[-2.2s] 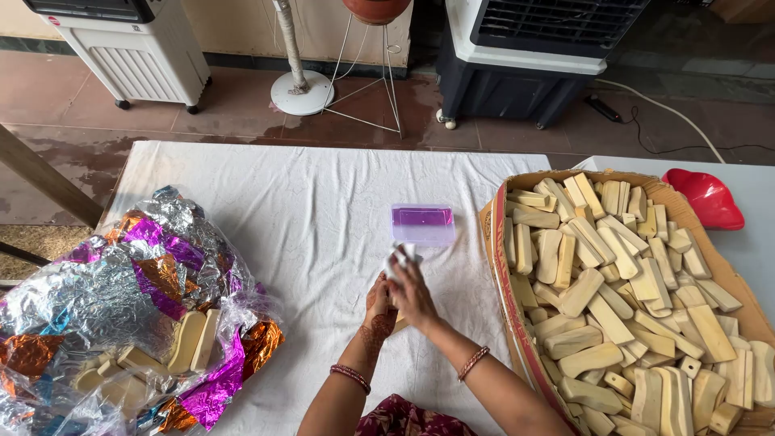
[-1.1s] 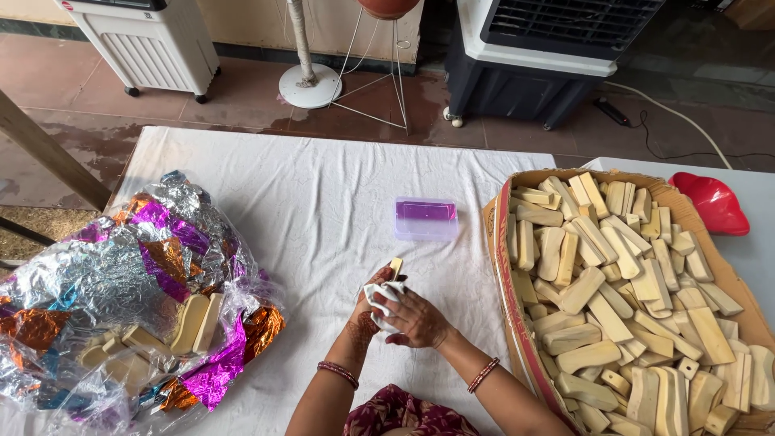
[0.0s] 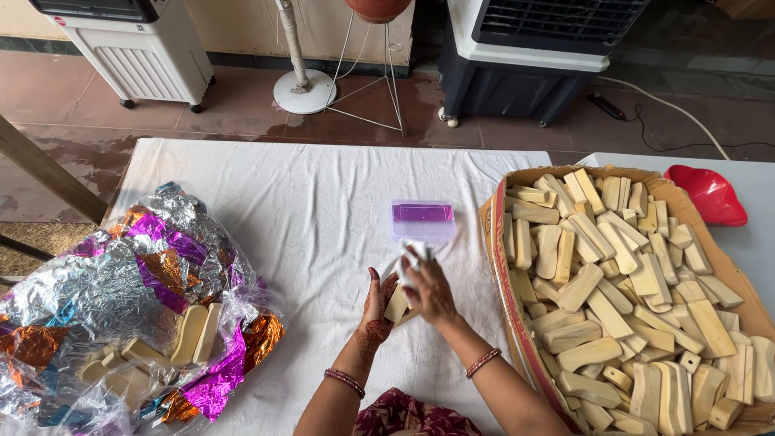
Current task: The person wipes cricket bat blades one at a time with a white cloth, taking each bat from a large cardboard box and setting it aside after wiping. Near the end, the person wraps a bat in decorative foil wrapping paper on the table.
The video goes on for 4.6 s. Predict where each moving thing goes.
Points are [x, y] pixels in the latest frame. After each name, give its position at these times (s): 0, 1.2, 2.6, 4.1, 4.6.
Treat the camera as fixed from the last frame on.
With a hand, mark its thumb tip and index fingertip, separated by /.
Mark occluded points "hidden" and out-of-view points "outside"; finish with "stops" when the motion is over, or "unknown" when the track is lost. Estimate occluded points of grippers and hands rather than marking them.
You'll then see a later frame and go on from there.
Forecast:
white wiping cloth: [414, 257] [402, 297] [372, 272] [451, 285] [451, 285]
small wooden bat blade: [396, 303] [385, 322] hidden [381, 302] [389, 299]
small wooden bat blade: [407, 319] hidden [386, 261] [371, 294] [383, 305]
left hand: [368, 270]/[398, 275] [380, 290]/[377, 276] [364, 275]/[387, 277] [377, 298]/[366, 291] [375, 317]/[365, 289]
right hand: [398, 290]/[394, 257] [395, 322]/[391, 296] [373, 325]/[369, 274] [384, 307]/[391, 287] [396, 318]/[392, 286]

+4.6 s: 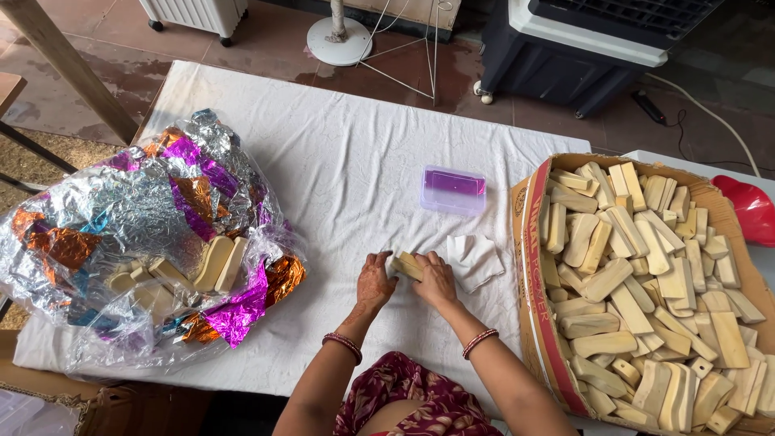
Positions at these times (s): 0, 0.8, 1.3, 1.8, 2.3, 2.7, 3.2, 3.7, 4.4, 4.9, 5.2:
small wooden bat blade: [412, 265] [411, 268] [411, 268] [411, 268] [427, 275] [401, 271] [394, 273] [411, 249] [411, 270] [418, 267] [417, 268]
small wooden bat blade: [406, 270] [417, 281] [417, 281] [417, 281] [421, 283] [401, 280] [395, 282] [407, 257] [411, 277] stops
purple and silver foil sheet: [239, 310] [239, 310] [254, 312] [334, 259] [377, 246] [392, 251] [382, 251] [404, 254] [410, 242] stops
left hand: [395, 280]/[390, 252] [331, 288]/[330, 269] [277, 317]/[233, 298] [311, 278]/[289, 251] [379, 265]/[380, 259] [412, 305]/[414, 299] [370, 253]/[360, 254] [389, 264]/[382, 249] [390, 283]/[398, 257] [400, 287]/[406, 268] [405, 289]/[403, 266]
right hand: [416, 285]/[416, 254] [359, 289]/[355, 274] [284, 293]/[268, 290] [365, 242]/[367, 237] [427, 295]/[437, 276] [407, 288]/[410, 268] [402, 291]/[402, 268] [411, 268]/[419, 249] [418, 288]/[416, 265] [416, 316]/[422, 274] [430, 289]/[431, 282]

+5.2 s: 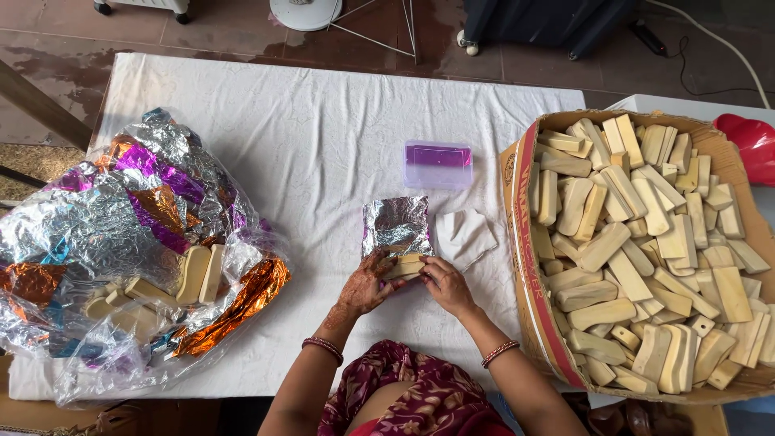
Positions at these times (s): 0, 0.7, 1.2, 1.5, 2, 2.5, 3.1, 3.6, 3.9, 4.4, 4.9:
purple and silver foil sheet: [397, 235] [399, 234] [395, 233] [395, 230] [396, 229] [394, 227] [394, 236] [392, 236] [391, 232] [390, 215] [387, 208]
left hand: [397, 282]/[394, 259] [387, 259]/[390, 256] [372, 243]/[363, 240] [397, 269]/[400, 254] [394, 260]/[391, 238] [394, 246]/[386, 240] [391, 267]/[390, 251] [382, 246]/[383, 228] [386, 261]/[382, 229] [388, 227]/[382, 210] [381, 219]/[388, 204]
right hand: [423, 279]/[424, 272] [415, 267]/[402, 259] [412, 274]/[402, 252] [416, 272]/[403, 242] [402, 248]/[409, 239] [407, 262]/[401, 239] [411, 269]/[402, 241] [400, 244]/[400, 231] [394, 250]/[402, 228] [397, 222]/[404, 218] [399, 234]/[398, 214]

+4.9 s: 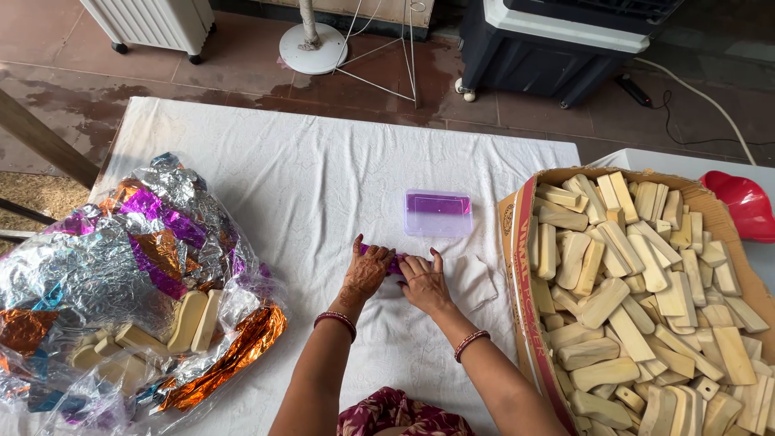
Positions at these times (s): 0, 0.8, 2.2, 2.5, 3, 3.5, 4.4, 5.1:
purple and silver foil sheet: [392, 262] [396, 274] [452, 206] [444, 206] [452, 190] stops
clear plastic lidded box: [438, 213] [438, 213] [452, 206] [449, 204] [448, 202] [448, 191] [452, 182] [452, 182]
left hand: [384, 265]/[392, 250] [387, 269]/[392, 265] [431, 184]/[429, 192] [430, 185]/[430, 192] [428, 195]/[428, 203] [434, 259]/[427, 232] [429, 277]/[423, 250] [401, 357]/[393, 333]
right hand: [402, 282]/[402, 261] [406, 278]/[404, 268] [468, 225]/[463, 206] [465, 217]/[449, 205] [451, 231]/[458, 220] [454, 212]/[451, 209] [452, 216]/[468, 195] [546, 272]/[584, 232]

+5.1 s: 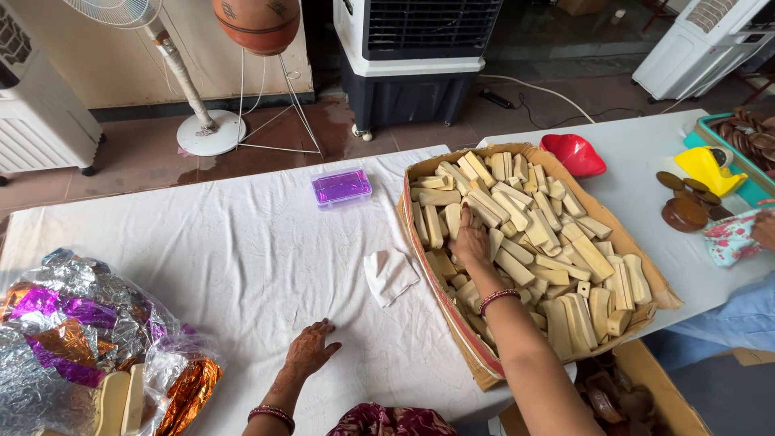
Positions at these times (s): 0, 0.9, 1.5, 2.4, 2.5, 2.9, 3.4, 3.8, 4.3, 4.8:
white wiping cloth: [390, 276] [395, 270] [330, 291] [338, 275] [321, 283] [327, 283] [300, 318] [301, 320] [298, 317] [305, 311]
curved wooden bat blade: hidden [337, 320] [327, 321] [332, 310] [326, 318] [320, 316] [320, 297] stops
left hand: [339, 346]/[331, 328] [321, 333]/[324, 307] [321, 305]/[334, 310] [325, 294]/[337, 293] [315, 297]/[324, 287] [314, 301]/[320, 296] [315, 300]/[326, 295] [314, 303]/[330, 305] [325, 306]/[333, 302] [314, 298]/[329, 294]
right hand: [449, 244]/[469, 205] [378, 291]/[382, 263] [319, 308]/[312, 288] [330, 275]/[328, 261] [314, 293]/[313, 277] [320, 282]/[326, 283] [291, 325]/[295, 303] [307, 312]/[309, 298] [295, 322]/[295, 301] [286, 331]/[291, 303]

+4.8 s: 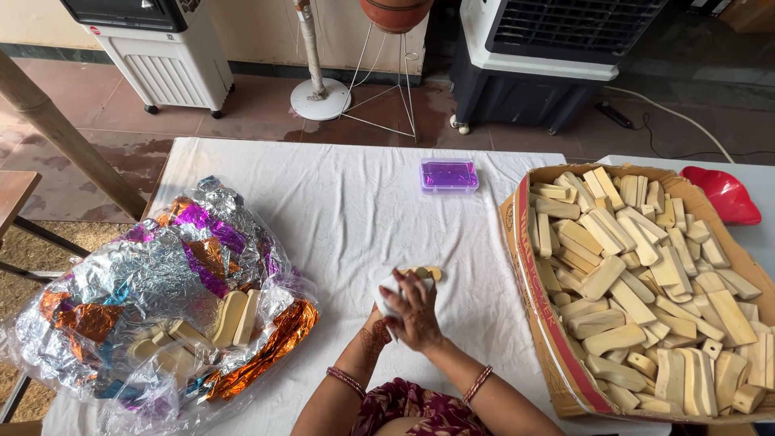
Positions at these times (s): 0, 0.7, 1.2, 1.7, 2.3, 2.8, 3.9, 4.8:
white wiping cloth: [392, 296] [421, 250] [407, 275] [389, 283] [384, 296] [376, 305] [411, 258] [421, 257]
curved wooden bat blade: [399, 285] [398, 294] [391, 296] [391, 299] [396, 286] [399, 275] [398, 304] [405, 302]
right hand: [380, 315]/[383, 287] [428, 258]/[426, 254] [409, 270]/[411, 263] [390, 295]/[385, 279] [379, 319]/[375, 282] [370, 324]/[368, 299] [400, 267]/[400, 257] [423, 263]/[426, 248]

